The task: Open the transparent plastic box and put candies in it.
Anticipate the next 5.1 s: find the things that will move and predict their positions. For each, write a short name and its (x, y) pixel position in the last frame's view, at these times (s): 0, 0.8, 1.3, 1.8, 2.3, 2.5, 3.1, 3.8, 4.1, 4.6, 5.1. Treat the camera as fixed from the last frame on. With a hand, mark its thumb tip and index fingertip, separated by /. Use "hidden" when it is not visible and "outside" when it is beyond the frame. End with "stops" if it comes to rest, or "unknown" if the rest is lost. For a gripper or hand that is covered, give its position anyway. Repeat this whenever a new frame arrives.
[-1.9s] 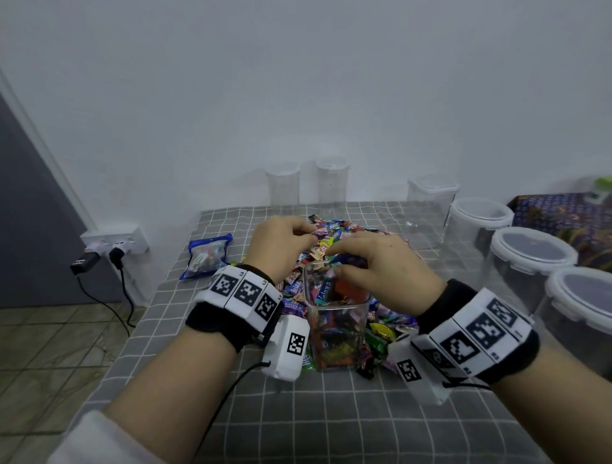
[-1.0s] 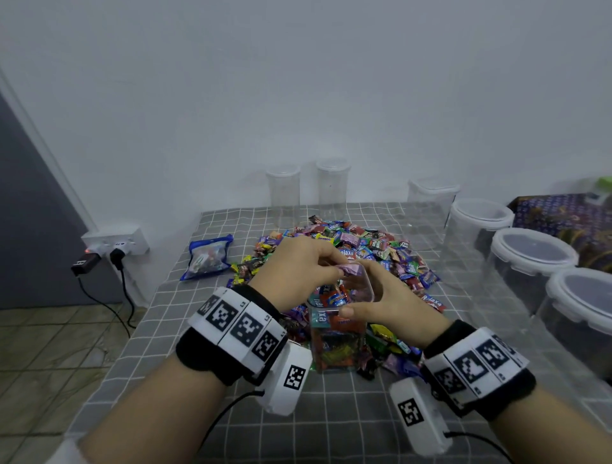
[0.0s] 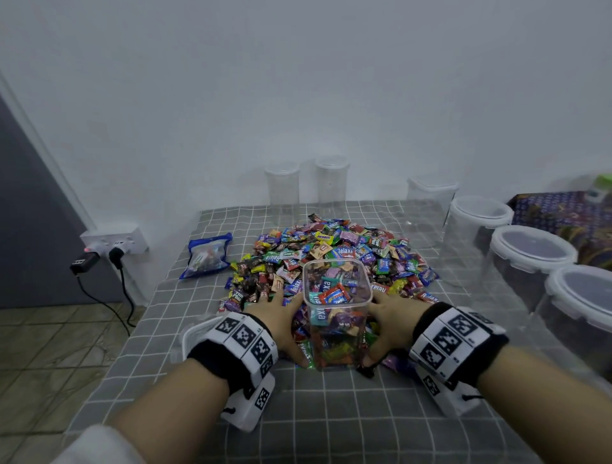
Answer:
handful of wrapped candies: hidden hidden hidden (280, 254) (296, 243) (297, 241) (320, 245) hidden hidden hidden hidden
handful of wrapped candies: hidden hidden hidden (388, 250) (339, 257) (338, 268) hidden hidden hidden hidden hidden
left hand: (303, 367)/(303, 299) (287, 311)/(288, 308) (283, 292)/(284, 285) (291, 259)/(289, 249) (301, 246)/(304, 238) (301, 244)/(304, 237) (327, 250)/(332, 241) (293, 241)/(302, 246) (290, 280)/(289, 273) (287, 337)/(301, 293) (288, 306)/(288, 309)
right hand: (364, 365)/(347, 299) (368, 307)/(369, 305) (376, 286)/(368, 282) (383, 256)/(381, 263) (338, 265)/(330, 266) (332, 272)/(325, 263) (333, 315)/(342, 254) (335, 315)/(343, 259) (357, 347)/(349, 286) (364, 346)/(352, 290) (373, 316)/(361, 309)

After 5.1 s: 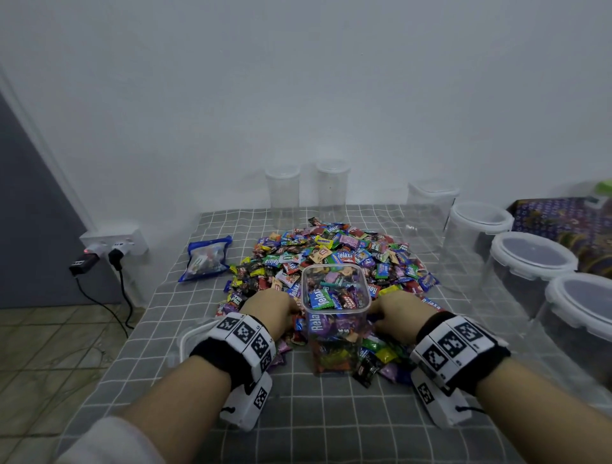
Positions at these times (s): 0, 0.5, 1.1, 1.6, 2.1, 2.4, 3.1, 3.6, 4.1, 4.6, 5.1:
handful of wrapped candies: hidden hidden hidden hidden hidden hidden hidden hidden (376, 247) (335, 265) hidden
handful of wrapped candies: hidden hidden hidden hidden hidden hidden hidden hidden (288, 248) (299, 232) (306, 233)
left hand: (287, 311)/(287, 314) (289, 299)/(281, 309) (302, 245)/(302, 253) (319, 243)/(323, 247) (324, 241)/(329, 236) (296, 264)/(296, 252) (283, 319)/(283, 318) (282, 296)/(284, 298) (289, 252)/(290, 249) (305, 237)/(309, 227) (315, 239)/(321, 229)
right hand: (373, 321)/(361, 314) (383, 302)/(371, 306) (366, 250)/(356, 254) (334, 269)/(327, 250) (333, 320)/(345, 253) (335, 322)/(342, 264) (369, 342)/(355, 319) (377, 307)/(367, 306) (377, 254)/(371, 257) (332, 271)/(325, 262) (328, 280)/(339, 234)

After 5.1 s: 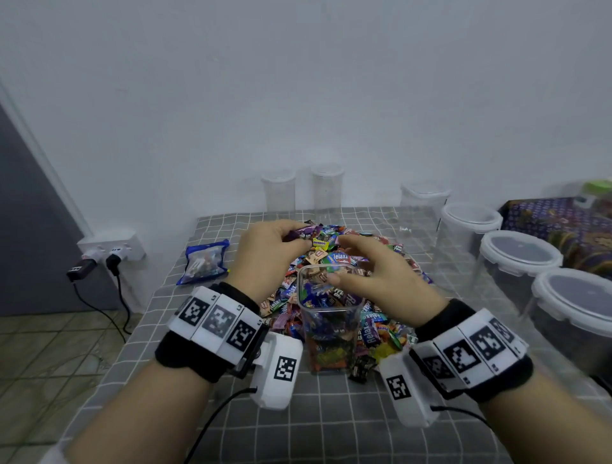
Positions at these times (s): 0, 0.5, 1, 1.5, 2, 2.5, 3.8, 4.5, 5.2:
handful of wrapped candies: (301, 234) (343, 285) hidden hidden hidden hidden hidden hidden hidden
left hand: (310, 240)/(315, 230) (334, 272)/(347, 246) (344, 281)/(357, 274) (294, 298)/(292, 277) (294, 325)/(292, 320) (277, 314)/(276, 323) (297, 321)/(292, 321) (278, 295)/(284, 294) (328, 259)/(335, 250)
right hand: (323, 279)/(333, 235) (329, 320)/(332, 273) (330, 320)/(333, 275) (361, 367)/(344, 298) (372, 349)/(353, 320) (377, 317)/(363, 317) (356, 243)/(340, 239) (332, 302)/(343, 243) (326, 327)/(335, 271)

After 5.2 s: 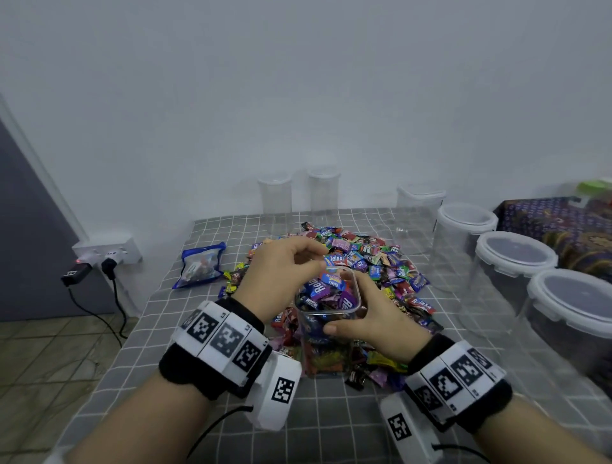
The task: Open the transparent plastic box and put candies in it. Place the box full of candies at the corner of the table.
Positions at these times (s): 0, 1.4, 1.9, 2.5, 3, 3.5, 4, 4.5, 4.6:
square clear plastic box: (327, 323) (303, 267) (240, 201) (248, 205) (234, 218) stops
round clear plastic box: (276, 199) (276, 199) (276, 199) (276, 199) (276, 199) (288, 195) (290, 194) (297, 203) (301, 226)
round clear plastic lid: (274, 178) (274, 178) (274, 178) (274, 178) (274, 178) (286, 176) (287, 172) (292, 160) (297, 179)
left hand: (324, 262)/(331, 253) (306, 265)/(285, 223) (243, 191)/(203, 175) (249, 199)/(211, 195) (269, 179)/(231, 156) (298, 181)/(266, 172) (300, 180)/(262, 162) (314, 171)/(271, 148) (320, 197)/(287, 169)
right hand: (322, 331)/(331, 273) (345, 318)/(358, 286) (340, 319)/(359, 288) (344, 314)/(354, 284) (338, 320)/(363, 299) (340, 323)/(358, 309) (340, 318)/(358, 284) (342, 325)/(358, 286) (342, 326)/(357, 287)

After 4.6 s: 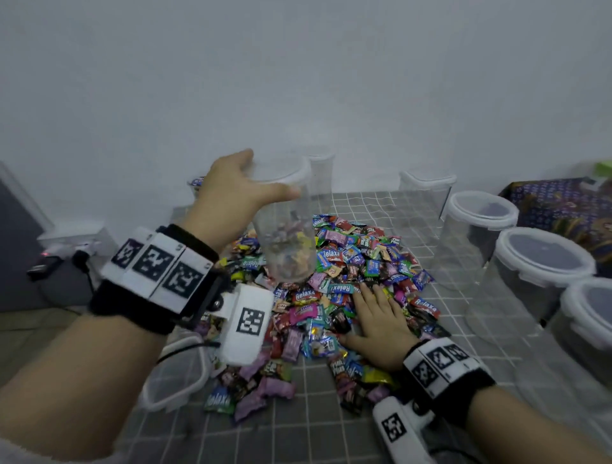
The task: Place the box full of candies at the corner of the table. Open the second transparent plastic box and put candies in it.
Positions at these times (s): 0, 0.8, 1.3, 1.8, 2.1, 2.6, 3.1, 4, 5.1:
round clear plastic box: (286, 228) (307, 369) (320, 371) (322, 370) (320, 371) (320, 382) (321, 387) (316, 392) (317, 391)
round clear plastic lid: (279, 168) (310, 306) (321, 316) (323, 316) (320, 318) (322, 325) (324, 330) (314, 328) (306, 309)
left hand: (309, 192)/(269, 154) (333, 347)/(290, 257) (328, 354)/(286, 271) (290, 297)/(278, 330) (290, 298)/(273, 320) (291, 321)/(281, 361) (294, 338)/(288, 372) (291, 344)/(271, 390) (287, 345)/(245, 249)
right hand: (336, 334)/(352, 287) (340, 294)/(351, 270) (320, 280)/(345, 302) (323, 282)/(351, 302) (321, 288)/(299, 268) (325, 277)/(330, 299) (311, 282)/(334, 303) (303, 359)/(309, 277) (301, 351)/(299, 248)

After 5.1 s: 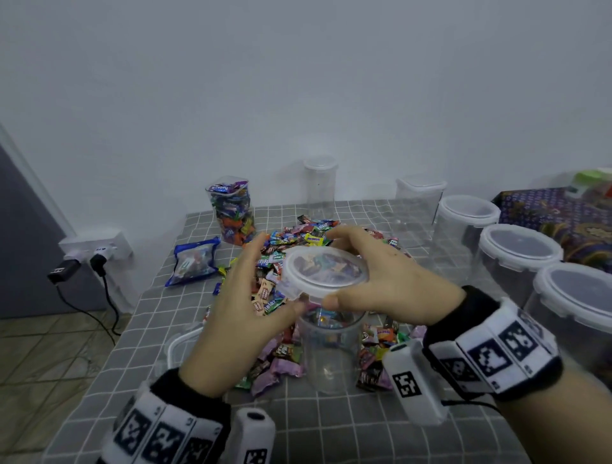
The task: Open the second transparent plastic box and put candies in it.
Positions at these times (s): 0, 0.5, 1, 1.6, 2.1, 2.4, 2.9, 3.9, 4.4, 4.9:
round clear plastic lid: (323, 271) (199, 306) (190, 349) (215, 359) (215, 359) (215, 359) (215, 359) (215, 359) (215, 359) hidden
handful of wrapped candies: hidden hidden hidden hidden hidden hidden hidden (297, 232) (297, 233) (321, 225)
left hand: (306, 306)/(271, 232) (182, 312)/(183, 322) (176, 361)/(158, 347) (296, 273)/(279, 232) (307, 275)/(303, 235) (289, 260)/(287, 249) (286, 248)/(275, 250) (303, 244)/(301, 248) (303, 243)/(303, 248) (329, 240)/(342, 232)
right hand: (319, 305)/(313, 234) (320, 341)/(325, 252) (334, 348)/(333, 274) (339, 267)/(347, 226) (331, 273)/(328, 237) (338, 266)/(337, 256) (353, 252)/(353, 253) (333, 277)/(321, 272) (324, 298)/(310, 294) (324, 355)/(331, 285)

